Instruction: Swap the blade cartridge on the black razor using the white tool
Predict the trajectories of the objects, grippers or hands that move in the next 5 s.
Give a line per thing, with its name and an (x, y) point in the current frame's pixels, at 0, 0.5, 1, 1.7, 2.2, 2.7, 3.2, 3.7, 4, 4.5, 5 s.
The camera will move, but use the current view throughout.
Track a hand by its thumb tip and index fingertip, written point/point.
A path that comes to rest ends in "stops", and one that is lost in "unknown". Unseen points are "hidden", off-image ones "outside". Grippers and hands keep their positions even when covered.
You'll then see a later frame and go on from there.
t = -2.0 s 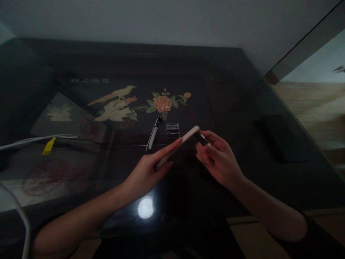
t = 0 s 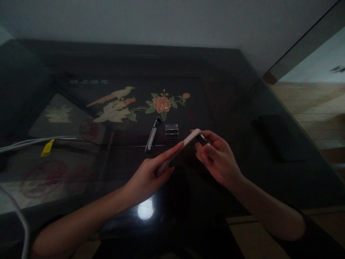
white long-handled brush tool: (180, 149) (186, 153) (181, 150) (178, 147) (186, 155) (179, 147) (186, 154) (179, 148) (185, 154) (179, 148) (186, 154)
left hand: (171, 169)/(180, 143) (172, 173)/(184, 148) (172, 169)/(181, 144) (170, 166)/(179, 142) (172, 175)/(185, 151) (171, 166)/(179, 142) (173, 174)/(185, 150) (172, 167)/(180, 142) (172, 174)/(183, 150) (171, 166)/(179, 142) (173, 175)/(184, 149)

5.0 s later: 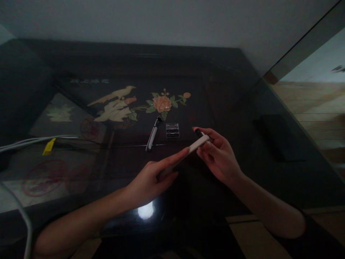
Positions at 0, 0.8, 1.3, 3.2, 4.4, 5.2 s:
white long-handled brush tool: (187, 153) (182, 149) (183, 151) (173, 131) (137, 129) (140, 125)
dark razor blade cartridge: (200, 134) (202, 140) (203, 140) (200, 135) (193, 139) (192, 139)
left hand: (174, 174)/(185, 149) (172, 170)/(182, 145) (173, 170)/(183, 146) (167, 153)/(168, 130) (142, 131)/(139, 116) (142, 131)/(147, 126)
right hand: (200, 141)/(196, 132) (199, 144)/(196, 135) (199, 142)/(195, 133) (200, 140)/(193, 131) (190, 145)/(188, 135) (187, 143)/(186, 136)

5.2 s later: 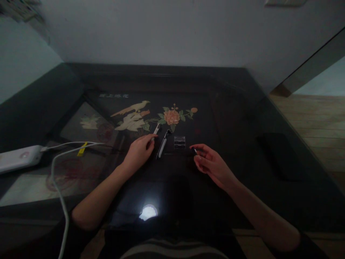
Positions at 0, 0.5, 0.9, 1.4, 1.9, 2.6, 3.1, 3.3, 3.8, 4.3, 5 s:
white long-handled brush tool: (153, 137) (153, 136) (148, 145) stops
dark razor blade cartridge: (196, 152) (194, 153) (193, 152) (189, 158) (189, 158) (191, 145) (188, 142) (188, 141) (188, 142) (189, 142) (186, 140)
left hand: (154, 141)/(158, 137) (153, 142)/(156, 136) (161, 145)/(163, 143) (184, 157)/(183, 163) (184, 158)/(181, 164) (177, 134)/(176, 138) (179, 134)/(178, 136) (179, 133)/(178, 135) (179, 134)/(180, 135) (175, 147)/(178, 146) (175, 162)/(181, 149)
right hand: (192, 155)/(191, 149) (191, 157)/(190, 150) (188, 159)/(191, 148) (182, 163)/(184, 153) (183, 164)/(185, 154) (188, 152)/(189, 140) (181, 150)/(182, 136) (181, 149)/(182, 137) (181, 149)/(182, 137) (182, 149)/(182, 137) (185, 139)/(182, 139)

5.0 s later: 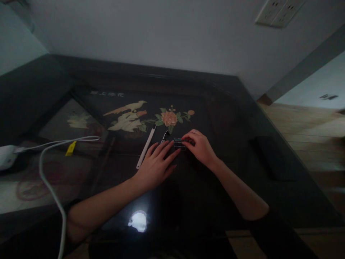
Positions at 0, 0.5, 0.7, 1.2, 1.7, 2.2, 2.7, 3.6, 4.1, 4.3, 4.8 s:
dark razor blade cartridge: hidden hidden hidden hidden hidden hidden (180, 143) (178, 160) (177, 167) (179, 168) (188, 158)
left hand: (173, 164)/(180, 151) (174, 164)/(180, 150) (174, 164)/(180, 151) (173, 164)/(180, 151) (173, 164)/(180, 151) (174, 163)/(181, 151) (173, 160)/(180, 151) (176, 164)/(173, 161) (178, 170)/(175, 165) (175, 167)/(176, 161) (161, 146)/(157, 146)
right hand: (183, 141)/(181, 141) (179, 144)/(180, 144) (179, 144)/(180, 144) (179, 144)/(180, 144) (179, 144)/(180, 144) (179, 144)/(180, 144) (180, 141)/(183, 142) (182, 161)/(177, 159) (185, 172)/(170, 165) (187, 173)/(172, 167) (194, 160)/(180, 158)

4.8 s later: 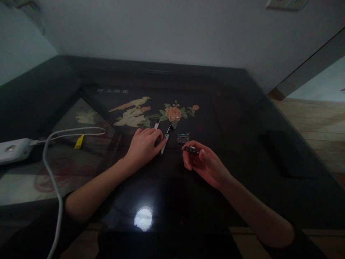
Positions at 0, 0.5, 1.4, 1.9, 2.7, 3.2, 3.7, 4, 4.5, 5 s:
black and silver razor handle: (166, 140) (167, 138) (176, 154) (177, 157) (177, 158) stops
left hand: (166, 140)/(161, 141) (168, 139)/(162, 141) (180, 158)/(181, 164) (177, 161)/(177, 167) (178, 161)/(177, 167) (177, 161)/(175, 167) (177, 161)/(176, 167) (179, 162)/(178, 167) stops
right hand: (199, 151)/(185, 151) (196, 149)/(181, 155) (191, 155)/(190, 143) (189, 157)/(190, 142) (187, 161)/(187, 145) (186, 161)/(186, 145) (186, 161)/(187, 145) (186, 160)/(187, 147) stops

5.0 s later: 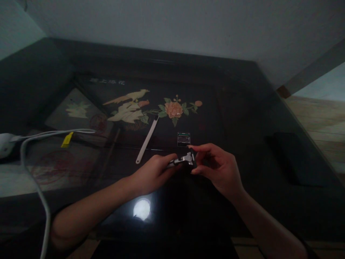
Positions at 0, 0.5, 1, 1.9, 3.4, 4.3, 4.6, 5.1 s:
dark razor blade cartridge: (194, 159) (192, 154) (191, 155) (192, 160) (194, 156) (191, 152) stops
left hand: (180, 166)/(177, 172) (178, 163)/(180, 167) (179, 164)/(176, 171) (183, 171)/(181, 175) (186, 172)/(183, 175) (187, 172)/(185, 183) (187, 172)/(184, 183) (188, 171)/(184, 180)
right hand: (186, 170)/(189, 152) (187, 162)/(188, 145) (188, 164)/(185, 146) (187, 170)/(184, 149) (188, 164)/(189, 149) (192, 156)/(194, 155) (193, 155)/(195, 157) (193, 156)/(197, 159)

